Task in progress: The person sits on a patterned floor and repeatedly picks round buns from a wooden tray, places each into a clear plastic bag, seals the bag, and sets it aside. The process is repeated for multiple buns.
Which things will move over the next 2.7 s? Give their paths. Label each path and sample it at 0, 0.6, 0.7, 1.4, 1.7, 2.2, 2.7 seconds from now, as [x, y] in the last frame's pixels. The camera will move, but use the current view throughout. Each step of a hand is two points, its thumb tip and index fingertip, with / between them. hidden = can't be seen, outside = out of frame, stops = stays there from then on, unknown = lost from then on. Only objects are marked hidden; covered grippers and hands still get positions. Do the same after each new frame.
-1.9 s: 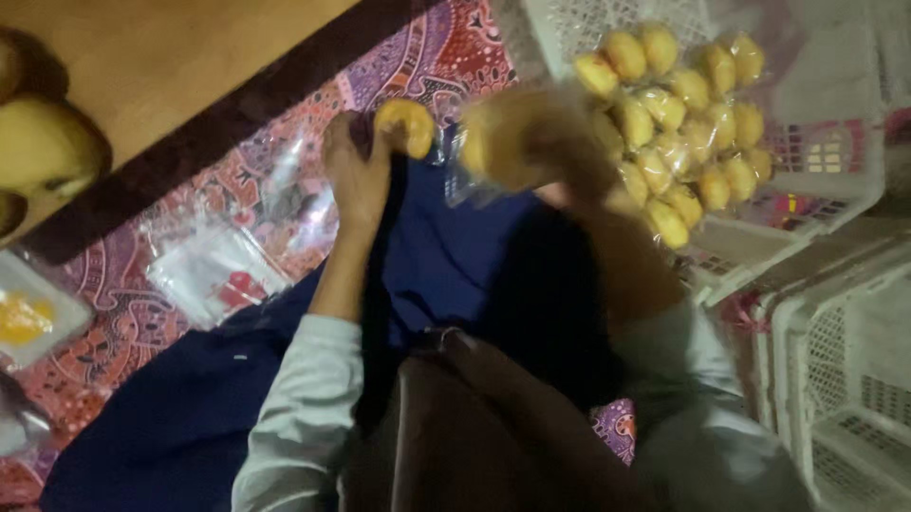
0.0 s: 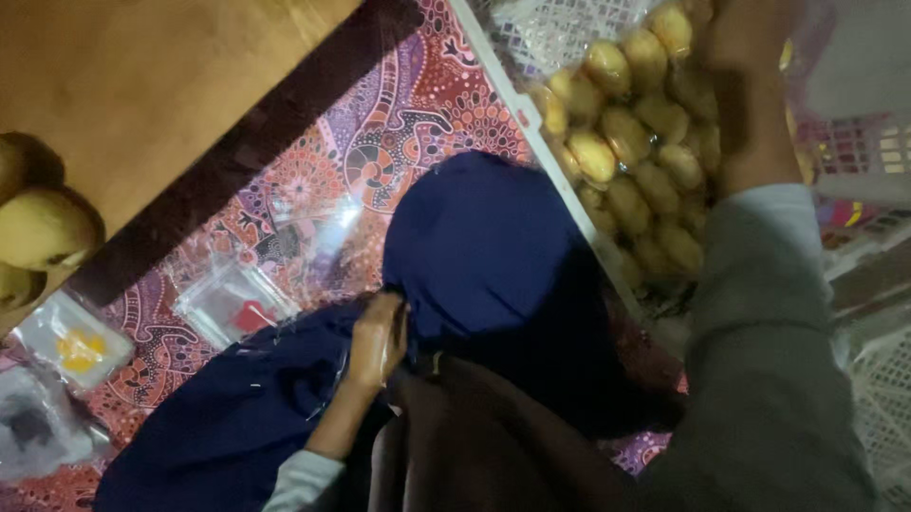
empty clear plastic bag: [322, 230] [370, 229] [370, 227] [307, 248] [260, 294] [219, 327] [228, 311]
left hand: [400, 309]/[400, 301] [320, 221]/[310, 219] [315, 220]/[311, 220] [245, 272]/[248, 271] [224, 309]/[214, 306] [184, 350]/[177, 348] [208, 343]/[200, 328]

